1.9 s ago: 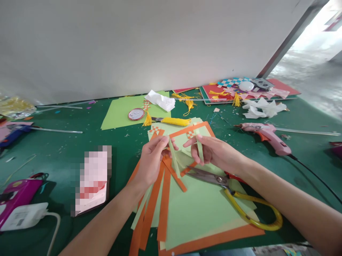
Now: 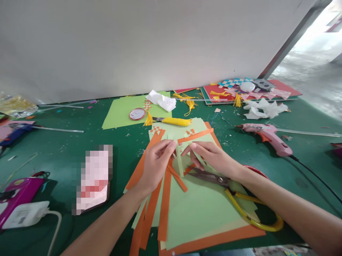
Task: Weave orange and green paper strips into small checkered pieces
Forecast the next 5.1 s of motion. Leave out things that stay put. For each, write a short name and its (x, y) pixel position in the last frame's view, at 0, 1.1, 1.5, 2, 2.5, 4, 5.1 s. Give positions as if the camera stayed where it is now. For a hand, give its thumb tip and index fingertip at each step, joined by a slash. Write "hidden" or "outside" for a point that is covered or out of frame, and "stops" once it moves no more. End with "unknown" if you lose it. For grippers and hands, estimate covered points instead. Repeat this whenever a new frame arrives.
woven bunch of orange and green paper strips: (178, 147) (186, 153) (187, 155) (187, 155) (188, 156) (188, 158) (175, 145)
folded orange paper strip: (189, 169) (189, 169) (189, 169) (189, 169) (189, 169) (189, 169) (198, 163)
left hand: (177, 142)/(179, 154) (182, 156)/(191, 157) (182, 158)/(191, 157) (183, 159)/(191, 159) (185, 159)/(191, 158) (187, 161)/(191, 160) (171, 139)/(170, 147)
right hand: (190, 143)/(185, 158) (185, 162)/(196, 172) (186, 164)/(195, 174) (192, 159)/(192, 155) (193, 161)/(192, 160) (194, 161)/(193, 159) (205, 158)/(203, 159)

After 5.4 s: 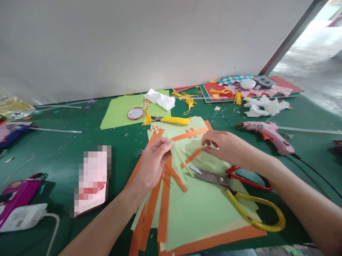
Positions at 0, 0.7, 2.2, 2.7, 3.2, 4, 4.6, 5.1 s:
woven bunch of orange and green paper strips: (175, 146) (177, 146) (184, 154) (191, 166) (195, 172) (193, 169) (193, 167) (189, 162)
folded green paper strip: (192, 156) (192, 156) hidden hidden (246, 160) (214, 174) (195, 177) (197, 161)
folded orange paper strip: (192, 157) (191, 143) stops
left hand: (173, 142)/(169, 152) (175, 142)/(170, 152) (184, 151)/(180, 159) (191, 162)/(189, 169) (196, 169)/(198, 174) (194, 167)/(192, 172) (192, 166)/(191, 171) (187, 158)/(186, 165)
right hand: (203, 149)/(205, 150) (211, 163)/(213, 165) unknown

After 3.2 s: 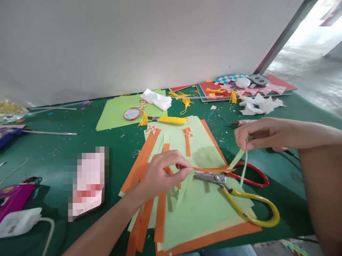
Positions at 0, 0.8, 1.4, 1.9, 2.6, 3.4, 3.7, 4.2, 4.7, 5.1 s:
woven bunch of orange and green paper strips: (190, 171) (189, 168) (188, 166) (184, 161) (175, 150) (179, 155) (180, 157) (181, 158) (182, 158) (185, 160)
folded green paper strip: (240, 158) (209, 172) (190, 176) (192, 160) hidden hidden hidden hidden hidden hidden
left hand: (191, 168)/(193, 173) (189, 166)/(187, 172) (187, 165)/(186, 170) (183, 158)/(181, 164) (172, 149)/(172, 155) (175, 157)/(178, 159) (176, 158)/(180, 160) (176, 159)/(181, 162) (177, 161)/(182, 163) (180, 162)/(182, 166)
right hand: (242, 147)/(248, 152) (215, 158)/(217, 162) (197, 163)/(195, 166) (195, 148)/(185, 137) (197, 145)/(200, 154) (183, 159)/(185, 162) (182, 161)/(181, 160) (183, 162)/(185, 164) (185, 165)/(182, 155) (186, 165)/(189, 161)

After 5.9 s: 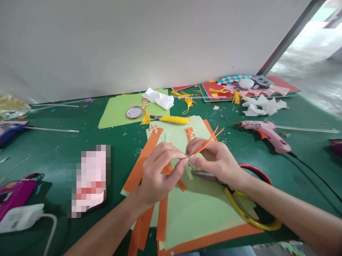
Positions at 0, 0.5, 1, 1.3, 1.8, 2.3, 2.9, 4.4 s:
woven bunch of orange and green paper strips: (189, 158) (187, 153) (190, 153) (185, 149) (186, 148) (188, 151) (190, 150) (167, 134)
folded orange paper strip: (189, 137) (189, 137) (189, 137) (189, 137) (189, 137) (189, 137) (189, 137) (191, 155)
left hand: (184, 160)/(188, 162) (181, 154)/(183, 156) (191, 154)/(190, 170) (183, 150)/(183, 164) (184, 153)/(179, 166) (187, 155)/(183, 168) (189, 156)/(186, 167) (166, 136)/(169, 146)
right hand: (189, 159)/(191, 158) (194, 157)/(191, 158) (196, 162)/(193, 169) (202, 139)/(197, 133) (188, 155)/(191, 157) (188, 157)/(189, 158) (189, 151)/(197, 157) (196, 150)/(194, 152)

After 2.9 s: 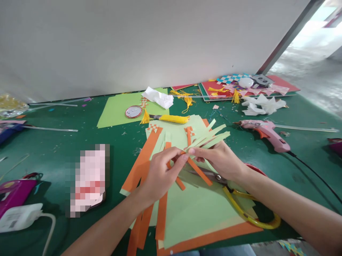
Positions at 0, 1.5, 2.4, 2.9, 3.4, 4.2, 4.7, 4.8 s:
woven bunch of orange and green paper strips: (190, 149) (166, 133) (169, 134) stops
folded orange paper strip: (189, 138) (190, 154) (201, 149) (205, 152) stops
left hand: (188, 155)/(185, 167) (165, 135)/(168, 145) (168, 136)/(170, 146) stops
right hand: (188, 150)/(196, 156) (195, 149)/(193, 152) (211, 146)/(210, 150) (215, 149)/(219, 153) (215, 149)/(220, 152) (218, 151)/(222, 154) (215, 154)/(220, 156) (213, 153)/(218, 156)

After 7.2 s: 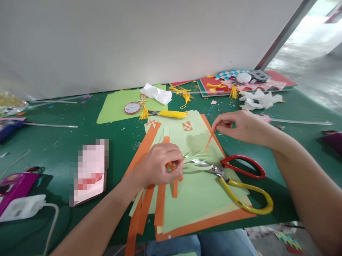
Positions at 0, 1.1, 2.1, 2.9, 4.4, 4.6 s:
woven bunch of orange and green paper strips: (185, 161) (185, 161) (187, 162) (187, 157) (181, 140) (173, 132)
folded orange paper strip: (210, 140) (201, 152) (191, 160) (187, 161) (182, 150) (178, 144)
left hand: (181, 163)/(176, 170) (181, 160)/(176, 166) (188, 162)/(179, 169) (187, 156)/(176, 165) (178, 141)/(175, 153) (171, 133)/(170, 145)
right hand: (220, 128)/(217, 132) (209, 142)/(207, 147) (189, 154)/(186, 151) (190, 140)/(187, 146) (210, 118)/(209, 119) (190, 144)/(195, 150)

